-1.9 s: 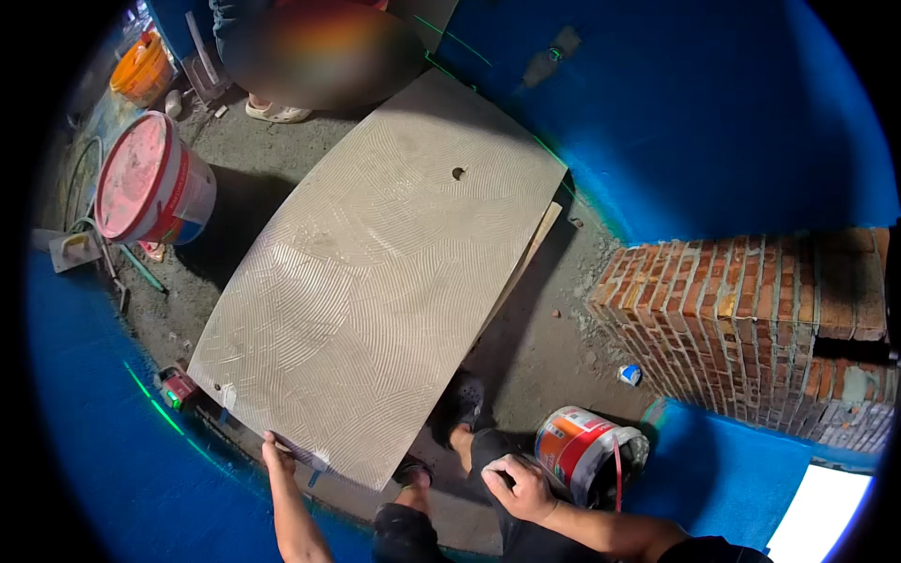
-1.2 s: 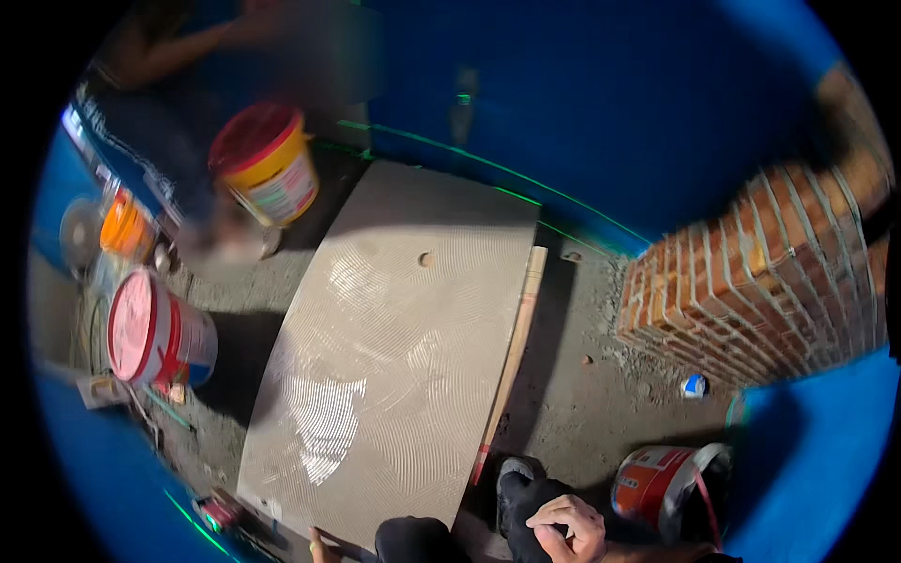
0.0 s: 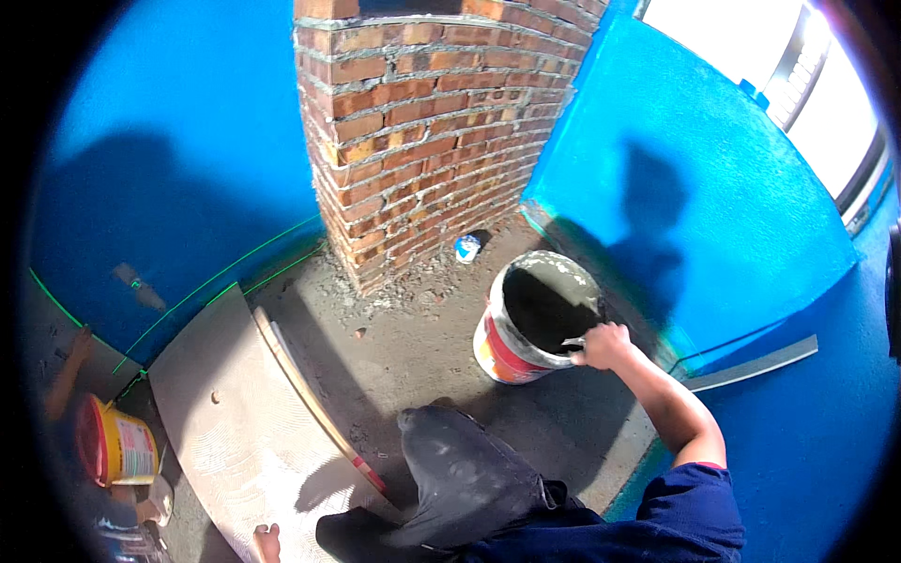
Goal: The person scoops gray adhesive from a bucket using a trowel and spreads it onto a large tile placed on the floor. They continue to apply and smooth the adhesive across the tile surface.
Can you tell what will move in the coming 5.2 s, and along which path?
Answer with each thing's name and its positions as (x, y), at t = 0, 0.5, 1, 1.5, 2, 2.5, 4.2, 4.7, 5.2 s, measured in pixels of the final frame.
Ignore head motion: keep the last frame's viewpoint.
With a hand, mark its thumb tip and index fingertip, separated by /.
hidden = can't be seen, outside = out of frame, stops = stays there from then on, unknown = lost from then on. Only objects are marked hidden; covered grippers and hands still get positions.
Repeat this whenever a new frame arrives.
red and white bucket of gray adhesive: (538, 318) (541, 316) (542, 317) (552, 323) (464, 327) (395, 347) (395, 328) (388, 335) (413, 331)
trowel with yellow-green handle: (574, 342) (576, 342) (590, 348) (574, 349) (536, 346) (459, 340) hidden hidden hidden
left hand: (271, 526)/(265, 527) (286, 473)/(281, 469) (447, 312)/(448, 313) (484, 282)/(500, 287) (379, 366)/(400, 341) (339, 409)/(344, 396) (335, 336)/(338, 328) (333, 342)/(334, 335) (332, 352)/(319, 342)
right hand: (576, 363)/(594, 348) (598, 366)/(600, 358) (613, 297)/(613, 310) (618, 295)/(595, 296) (527, 257)/(509, 273) (411, 260)/(416, 261) unknown

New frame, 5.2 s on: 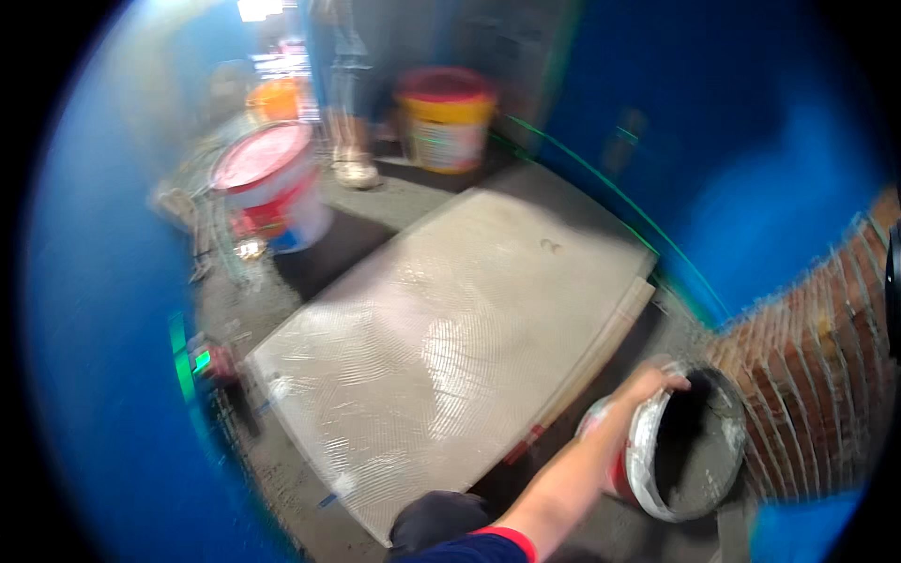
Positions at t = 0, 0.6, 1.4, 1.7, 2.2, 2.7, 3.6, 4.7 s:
red and white bucket of gray adhesive: (672, 443) (661, 423) (661, 431) (651, 432) (638, 504) outside outside outside
trowel with yellow-green handle: hidden (753, 523) (723, 412) (709, 401) (753, 390) (624, 462) (585, 388) (596, 341)
left hand: (667, 374)/(659, 354) (649, 362)/(643, 339) (652, 379)/(644, 373) (641, 375)/(630, 371) (596, 491)/(584, 475) outside outside outside

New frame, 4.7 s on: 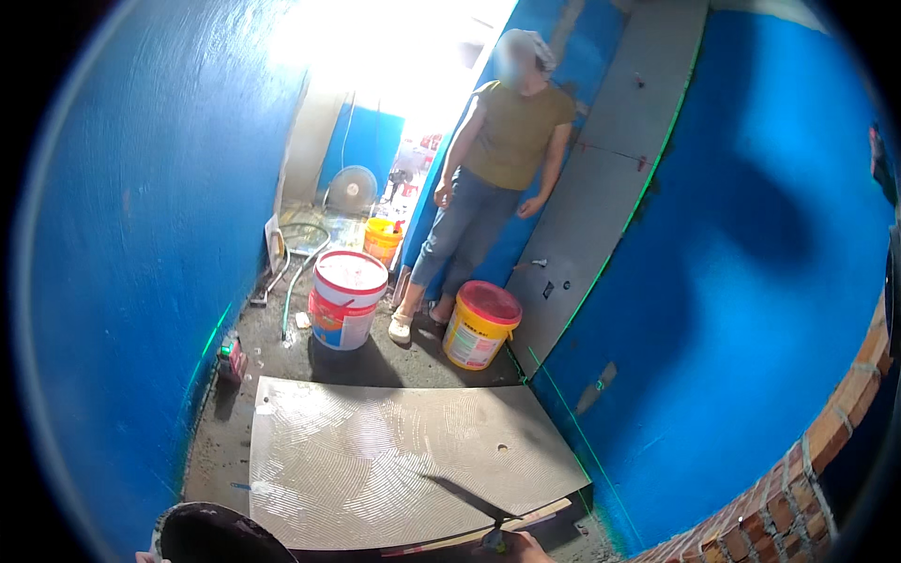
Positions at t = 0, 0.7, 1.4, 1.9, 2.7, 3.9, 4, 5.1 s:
red and white bucket of gray adhesive: (222, 538) outside outside outside outside outside outside outside
trowel with yellow-green handle: (486, 510) (390, 506) (256, 533) outside (351, 455) hidden hidden outside
right hand: (486, 545)/(490, 540) (406, 543)/(412, 535) (286, 541)/(281, 518) outside/(343, 556) (395, 488)/(394, 487) outside outside outside

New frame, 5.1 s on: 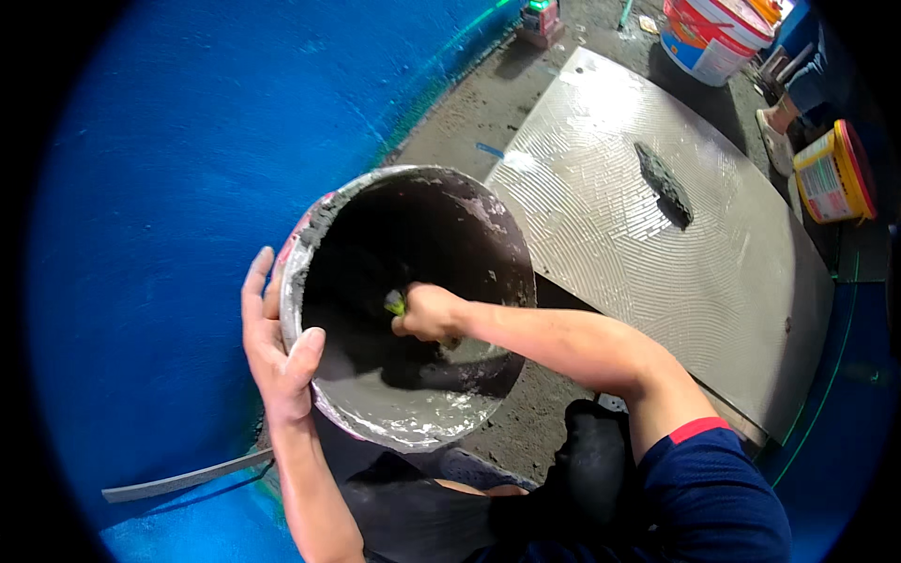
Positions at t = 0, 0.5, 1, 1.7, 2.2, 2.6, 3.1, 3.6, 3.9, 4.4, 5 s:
red and white bucket of gray adhesive: (405, 305) (394, 310) (383, 309) (381, 312) (388, 313) (391, 319) (386, 314) (372, 325) (377, 311) (355, 308) (376, 313)
trowel with yellow-green handle: (396, 303) (504, 310) (713, 241) (442, 229) (391, 326) (383, 330) (495, 308) (702, 251) (591, 259) (489, 297) (399, 330)
left hand: (322, 335)/(269, 252) (281, 324)/(240, 257) (273, 321)/(247, 255) (334, 336)/(284, 250) (327, 356)/(270, 266) (316, 363)/(263, 271) (257, 333)/(240, 269) (271, 349)/(240, 276) (298, 317)/(264, 252) (339, 335)/(281, 257) (318, 347)/(265, 269)
right hand: (397, 329)/(418, 331) (566, 376)/(565, 367) (714, 287)/(721, 286) (421, 265)/(437, 250) (391, 327)/(406, 337) (396, 333)/(428, 343) (551, 324)/(562, 333) (700, 298)/(718, 304) (617, 332)/(632, 301) (445, 280)/(443, 275) (410, 358)/(431, 347)

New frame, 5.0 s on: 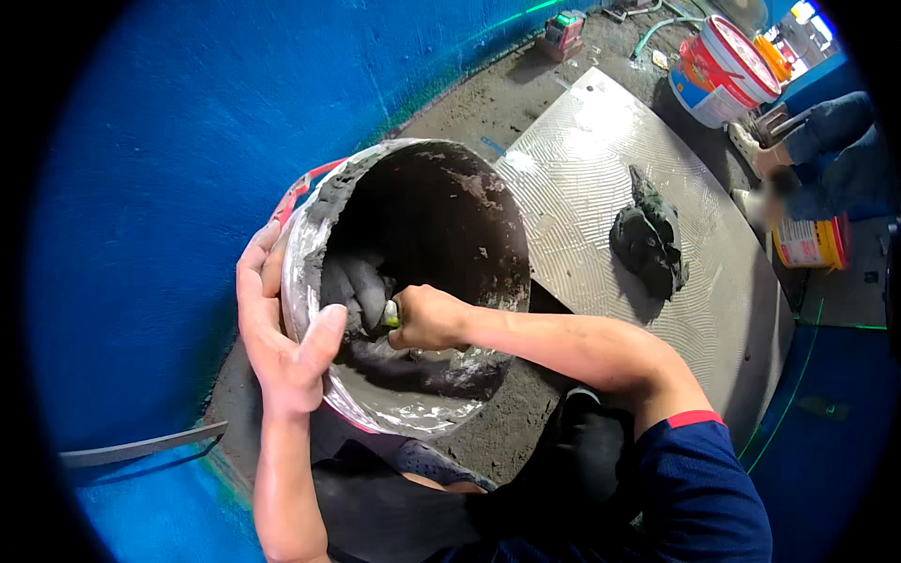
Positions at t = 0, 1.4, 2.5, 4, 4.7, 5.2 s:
red and white bucket of gray adhesive: (403, 286) (395, 284) (430, 275) (414, 278) (431, 279) (429, 293)
trowel with yellow-green handle: (386, 311) (464, 235) (430, 275) (446, 280) (387, 294) (407, 318)
left hand: (339, 315)/(274, 221) (372, 263)/(304, 195) (382, 291)/(302, 203) (315, 277)/(251, 197) (377, 261)/(304, 164) (359, 280)/(288, 181)
right hand: (396, 342)/(416, 332) (512, 276)/(511, 248) (429, 299)/(433, 305) (439, 309)/(449, 316) (399, 324)/(387, 315) (387, 336)/(395, 342)

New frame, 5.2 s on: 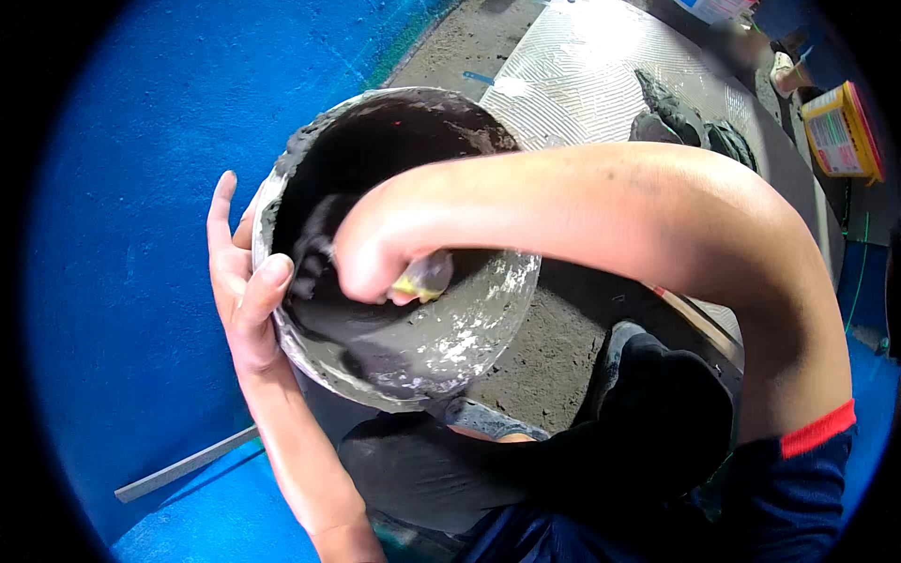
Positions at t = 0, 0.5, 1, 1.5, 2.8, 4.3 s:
red and white bucket of gray adhesive: (396, 248) (427, 242) (406, 257) (394, 243) (389, 235) (401, 227)
trowel with yellow-green handle: (394, 279) (396, 273) (411, 262) (421, 262) (739, 187) (433, 278)
left hand: (287, 254)/(238, 176) (381, 236)/(280, 152) (330, 280)/(250, 188) (353, 289)/(292, 186) (244, 275)/(205, 214) (368, 273)/(257, 191)
right hand: (374, 302)/(387, 307) (447, 302)/(434, 287) (435, 317)/(451, 306) (448, 257)/(443, 255) (728, 256)/(743, 256) (455, 297)/(457, 288)

